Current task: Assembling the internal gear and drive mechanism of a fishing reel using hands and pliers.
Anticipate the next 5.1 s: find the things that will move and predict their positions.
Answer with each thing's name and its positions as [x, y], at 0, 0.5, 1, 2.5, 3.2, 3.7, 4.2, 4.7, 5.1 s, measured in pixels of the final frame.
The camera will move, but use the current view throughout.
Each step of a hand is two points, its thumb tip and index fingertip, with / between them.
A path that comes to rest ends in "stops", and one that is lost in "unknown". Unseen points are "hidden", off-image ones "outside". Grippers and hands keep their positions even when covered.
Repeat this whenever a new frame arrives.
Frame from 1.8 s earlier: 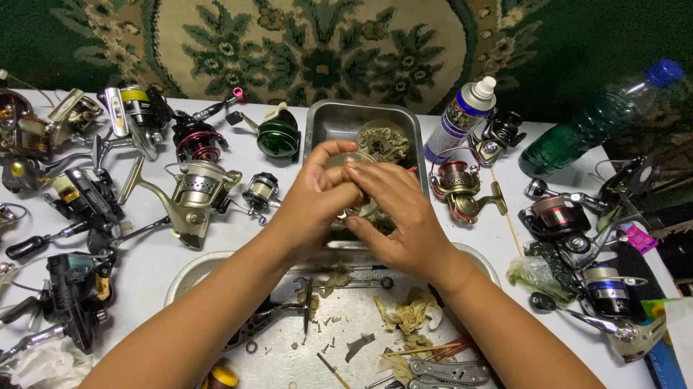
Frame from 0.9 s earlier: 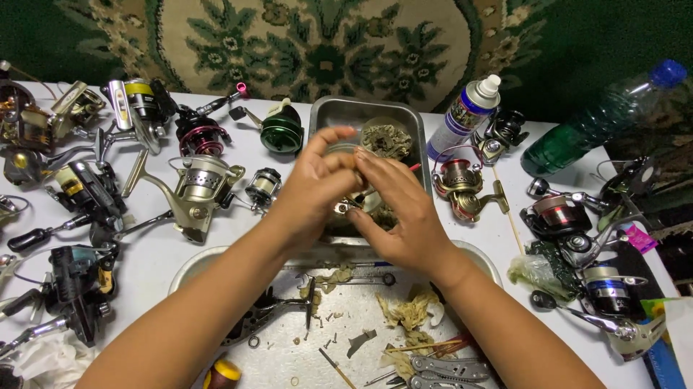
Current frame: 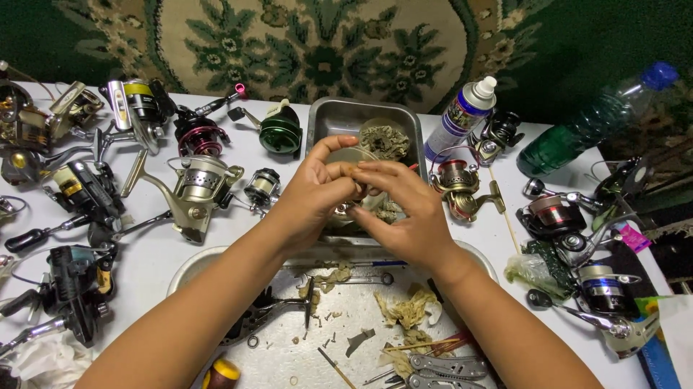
left hand: [356, 192]/[356, 142] [360, 197]/[361, 149] [358, 196]/[357, 148] [352, 194]/[351, 143] [356, 198]/[355, 144] [356, 206]/[360, 145] stops
right hand: [350, 206]/[355, 171] [358, 199]/[359, 173] [353, 211]/[368, 182] [353, 217]/[371, 158] [373, 201]/[369, 211] [381, 199]/[359, 187] [387, 194]/[371, 188] [387, 195]/[374, 205] [358, 210]/[356, 187]

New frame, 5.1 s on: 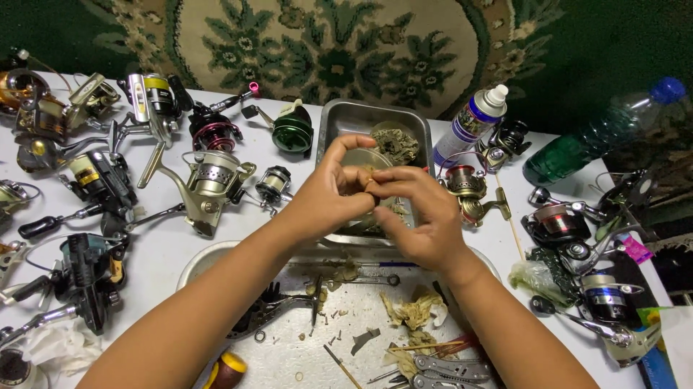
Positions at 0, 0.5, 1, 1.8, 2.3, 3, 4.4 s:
small dark gear with shaft: [377, 196] [380, 192] [396, 171] [412, 190] [410, 193] [393, 182] [397, 185]
left hand: [372, 204]/[375, 143] [377, 199]/[378, 146] [384, 179]/[379, 140] [404, 198]/[413, 175] [404, 204]/[411, 175] [383, 185]/[393, 174] [394, 187]/[400, 173]
right hand: [373, 209]/[371, 187] [379, 197]/[385, 184] [395, 178]/[397, 161] [414, 202]/[415, 175] [417, 203]/[416, 182] [398, 186]/[391, 171] [404, 190]/[404, 180]

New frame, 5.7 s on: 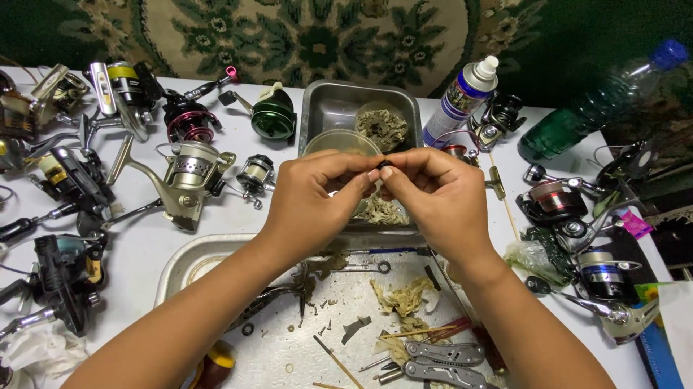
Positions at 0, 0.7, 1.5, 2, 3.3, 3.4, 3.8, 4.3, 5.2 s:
small dark gear with shaft: [384, 165] [390, 172] [389, 216] [363, 285] [376, 275] [380, 281] [389, 293] [385, 301] [381, 305]
small metal sleeve: hidden hidden hidden hidden [409, 336] [415, 308] [401, 305] [397, 303] hidden
left hand: [372, 172]/[381, 159] [378, 180]/[389, 169] [384, 219]/[390, 200] [357, 291]/[364, 274] [369, 289]/[374, 258] [373, 297]/[379, 265] [386, 316]/[387, 276] [388, 316]/[393, 284] [385, 312]/[392, 290]
right hand: [382, 169]/[383, 158] [387, 178]/[392, 166] [399, 226]/[396, 207] [426, 317]/[412, 296] [416, 342]/[410, 324] [422, 317]/[424, 301] [407, 311]/[412, 301] [401, 315]/[407, 304] [394, 323]/[391, 308]

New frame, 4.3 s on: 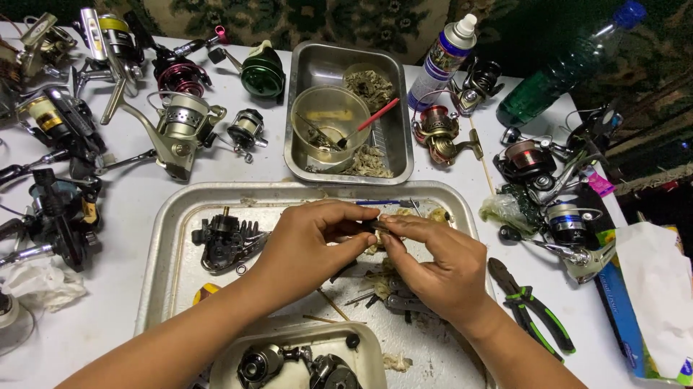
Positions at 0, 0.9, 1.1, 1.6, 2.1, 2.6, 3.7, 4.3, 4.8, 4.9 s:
green and black pliers: [522, 298] [522, 298] [522, 298] [522, 298] [575, 290] [411, 244] [460, 225] [421, 234] [472, 233] [481, 252]
left hand: [372, 238]/[377, 213] [369, 238]/[376, 218] [361, 233]/[374, 216] [365, 232]/[371, 220] [369, 236]/[376, 224] [368, 243]/[381, 227] [375, 239]/[386, 223] [374, 242]/[387, 226] [366, 236]/[373, 223] [367, 240]/[375, 226]
right hand: [383, 238]/[389, 226] [377, 242]/[374, 228] [374, 237]/[365, 225] [531, 325]/[545, 286] [570, 326]/[589, 285] [441, 279]/[432, 228] [454, 273]/[476, 228] [430, 269]/[428, 228] [460, 290]/[493, 240] [475, 301]/[502, 258]

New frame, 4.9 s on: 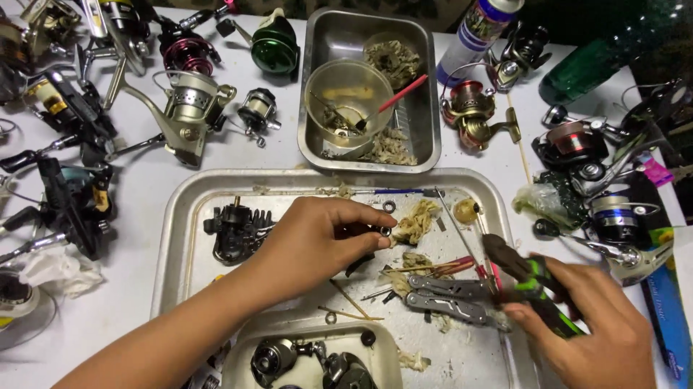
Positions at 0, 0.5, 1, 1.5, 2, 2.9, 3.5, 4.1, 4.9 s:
small dark gear with shaft: [386, 231] [371, 247] [360, 259] stops
green and black pliers: [527, 280] [567, 316] [549, 304] [558, 303] [492, 290] [540, 284] hidden hidden [500, 256]
small metal bearing ring: [330, 318] [330, 318] [330, 318] [330, 318] [345, 270] [375, 177] hidden hidden hidden
left hand: [386, 240]/[395, 224] [351, 267]/[353, 266] [339, 326]/[337, 311] [335, 318]/[326, 318] [336, 322]/[336, 313] [367, 176]/[375, 169] [382, 184]/[379, 144] [374, 190]/[378, 147] [377, 171]/[364, 129]
right hand: [504, 308]/[538, 260] [549, 326]/[578, 307] [536, 322]/[572, 300] [542, 322]/[578, 297] [478, 318]/[509, 274] [535, 306]/[552, 263] [386, 195]/[383, 169] [380, 194]/[376, 173] [376, 206]/[370, 150]

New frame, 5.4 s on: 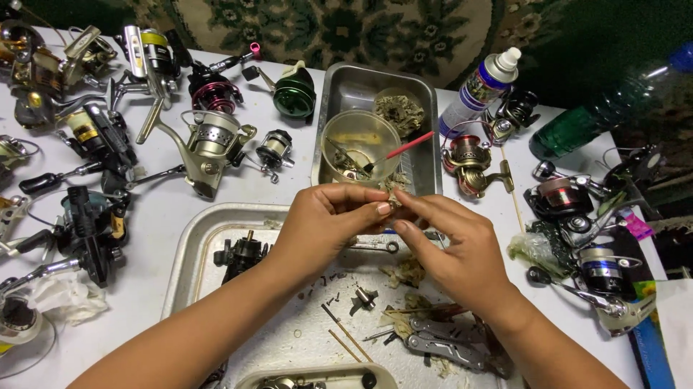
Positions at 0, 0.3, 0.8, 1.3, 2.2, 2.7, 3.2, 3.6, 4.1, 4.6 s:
small dark gear with shaft: [363, 298] [363, 298] [363, 298] [363, 298] [363, 298] [365, 300] [377, 269] [383, 261] [398, 264] [397, 266]
small metal bearing ring: [391, 204] [393, 211] [385, 206] [372, 191] [372, 193] [369, 196] [365, 193] [363, 189] [386, 252] [389, 263]
crumpled stained tissue: [406, 273] [406, 273] [406, 273] [404, 274] [406, 262] [442, 259] [442, 259] hidden hidden hidden
left hand: [387, 213]/[391, 200] [392, 217]/[390, 199] [381, 212]/[384, 198] [370, 199]/[368, 185] [368, 198]/[368, 182] [365, 203]/[373, 188] [362, 198]/[370, 184] [361, 194]/[368, 182] [382, 259]/[394, 249] [381, 269]/[391, 263]
right hand: [396, 229]/[394, 191] [397, 220]/[392, 201] [393, 210]/[384, 202] [406, 283]/[403, 260] [415, 284]/[400, 274] [364, 312]/[363, 293] [382, 276]/[373, 263] [390, 265]/[380, 257] [402, 274]/[396, 258] [403, 278]/[396, 271]

